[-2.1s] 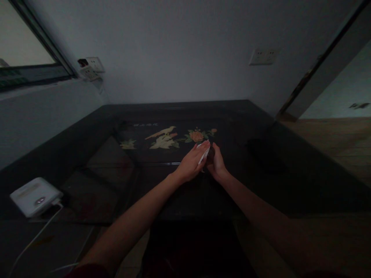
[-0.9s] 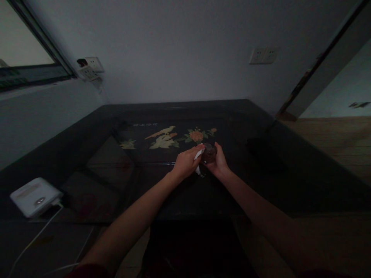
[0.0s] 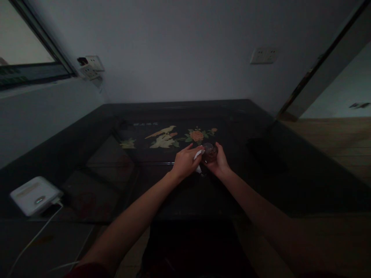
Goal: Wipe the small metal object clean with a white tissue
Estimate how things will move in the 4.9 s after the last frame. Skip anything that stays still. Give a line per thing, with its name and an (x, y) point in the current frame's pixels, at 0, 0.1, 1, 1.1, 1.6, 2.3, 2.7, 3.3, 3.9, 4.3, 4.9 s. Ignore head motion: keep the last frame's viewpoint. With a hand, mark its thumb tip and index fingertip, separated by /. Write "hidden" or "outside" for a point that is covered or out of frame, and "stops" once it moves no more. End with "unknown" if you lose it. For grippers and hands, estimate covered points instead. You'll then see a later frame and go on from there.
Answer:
white tissue: (198, 158) (198, 158) (202, 157) (200, 157) (201, 153) (198, 158) (200, 155) (197, 156) (206, 161) (205, 160) (206, 153)
left hand: (201, 155)/(206, 152) (202, 155)/(207, 153) (203, 157)/(211, 147) (202, 156)/(209, 148) (203, 154)/(208, 142) (201, 154)/(206, 151) (202, 154)/(207, 147) (198, 151)/(204, 148) (206, 161)/(216, 153) (206, 160)/(216, 150) (205, 156)/(213, 144)

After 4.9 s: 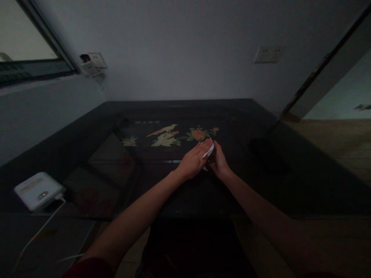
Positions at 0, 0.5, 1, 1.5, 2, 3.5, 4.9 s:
white tissue: (208, 152) (200, 155) (198, 153) (203, 156) (211, 156) (201, 160) (202, 161)
small round shiny metal object: (212, 154) (210, 153) (210, 152) (216, 149) (216, 147) (231, 137) (224, 142)
left hand: (207, 156)/(215, 144) (203, 153)/(210, 147) (200, 152)/(206, 143) (204, 158)/(211, 146) (212, 166)/(224, 151) (197, 151)/(200, 145) (197, 156)/(199, 145)
right hand: (213, 142)/(208, 143) (214, 143)/(208, 145) (216, 143)/(208, 145) (225, 140)/(217, 141) (223, 138)/(214, 143) (220, 143)/(227, 130) (215, 148)/(222, 135)

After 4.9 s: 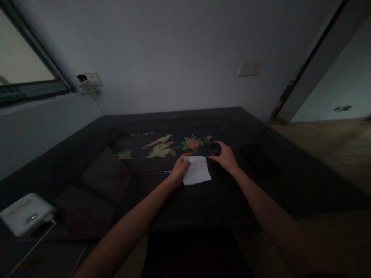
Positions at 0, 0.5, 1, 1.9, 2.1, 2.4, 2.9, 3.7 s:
white tissue: (197, 170) (197, 170) (197, 170) (208, 171) (214, 174) (220, 173) stops
left hand: (191, 165)/(193, 154) (191, 165)/(193, 154) (190, 168)/(194, 155) (195, 161)/(195, 153) (195, 164)/(199, 156) (207, 179)/(214, 174) (208, 183)/(217, 176) (211, 190)/(221, 185)
right hand: (209, 156)/(214, 142) (208, 156)/(214, 142) (207, 156)/(212, 142) (213, 163)/(215, 160) (219, 163)/(217, 163) (224, 164)/(219, 164) (227, 163)/(225, 161) (227, 179)/(226, 170)

